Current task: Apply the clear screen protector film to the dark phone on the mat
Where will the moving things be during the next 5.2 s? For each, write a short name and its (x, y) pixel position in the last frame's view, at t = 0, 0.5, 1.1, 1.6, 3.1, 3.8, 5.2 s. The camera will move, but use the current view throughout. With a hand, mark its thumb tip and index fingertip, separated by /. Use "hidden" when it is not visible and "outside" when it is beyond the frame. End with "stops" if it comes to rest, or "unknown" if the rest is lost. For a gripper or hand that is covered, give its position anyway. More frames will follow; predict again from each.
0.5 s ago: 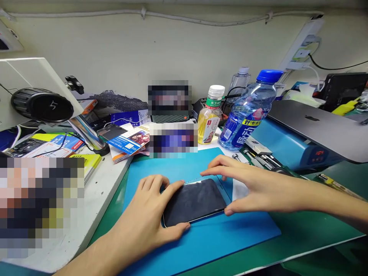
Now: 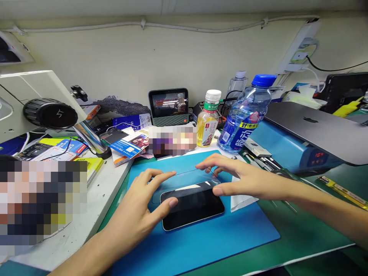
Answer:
clear screen protector: (190, 185) (186, 175) (182, 169) stops
white cleaning wipe: (241, 201) (241, 201) (241, 201) (241, 201) (219, 204) (208, 198) (200, 190)
left hand: (173, 194)/(175, 175) (160, 171)/(171, 180) (148, 166)/(170, 176) (162, 185)/(153, 154) (182, 227)/(172, 202) (184, 228)/(171, 202) (182, 227)/(170, 204)
right hand: (209, 190)/(195, 169) (198, 180)/(191, 153) (198, 175)/(187, 150) (197, 179)/(189, 153) (229, 211)/(220, 206) (219, 232)/(210, 195) (206, 235)/(199, 198)

